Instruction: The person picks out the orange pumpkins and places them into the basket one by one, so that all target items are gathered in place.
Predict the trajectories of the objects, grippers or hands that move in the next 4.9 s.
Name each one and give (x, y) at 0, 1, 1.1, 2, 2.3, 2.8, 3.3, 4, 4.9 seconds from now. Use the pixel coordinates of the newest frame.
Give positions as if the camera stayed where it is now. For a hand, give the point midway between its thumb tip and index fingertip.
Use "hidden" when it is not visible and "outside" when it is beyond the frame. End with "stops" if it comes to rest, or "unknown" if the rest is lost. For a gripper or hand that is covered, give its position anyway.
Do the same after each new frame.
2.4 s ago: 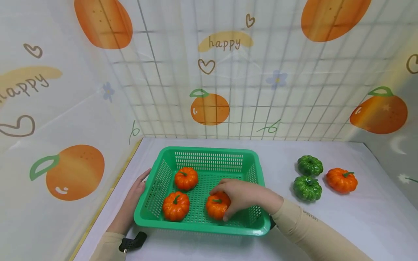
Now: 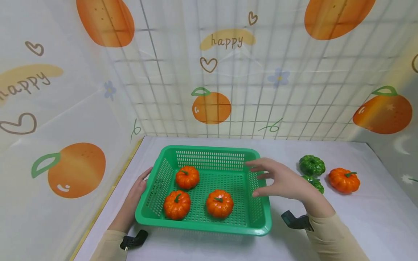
small orange pumpkin: (344, 181) (344, 181) (344, 181) (344, 181) (344, 181) (344, 181) (344, 181) (347, 174) (324, 159)
right hand: (248, 179) (289, 168) (297, 166) (339, 162) (344, 165) (345, 170) (343, 174) (346, 173) (323, 156)

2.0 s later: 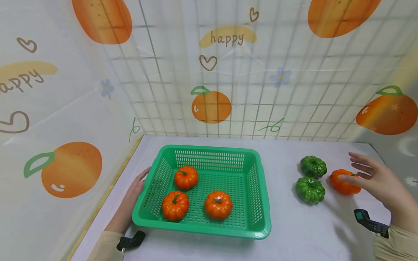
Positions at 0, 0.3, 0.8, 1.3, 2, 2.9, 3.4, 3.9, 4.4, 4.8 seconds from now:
small orange pumpkin: (345, 182) (345, 182) (345, 182) (345, 182) (352, 178) (329, 164) (297, 160) (267, 159) (243, 162) (230, 169)
right hand: (341, 164) (347, 167) (348, 172) (345, 175) (348, 174) (325, 157) (294, 153) (266, 152) (242, 157) (228, 164)

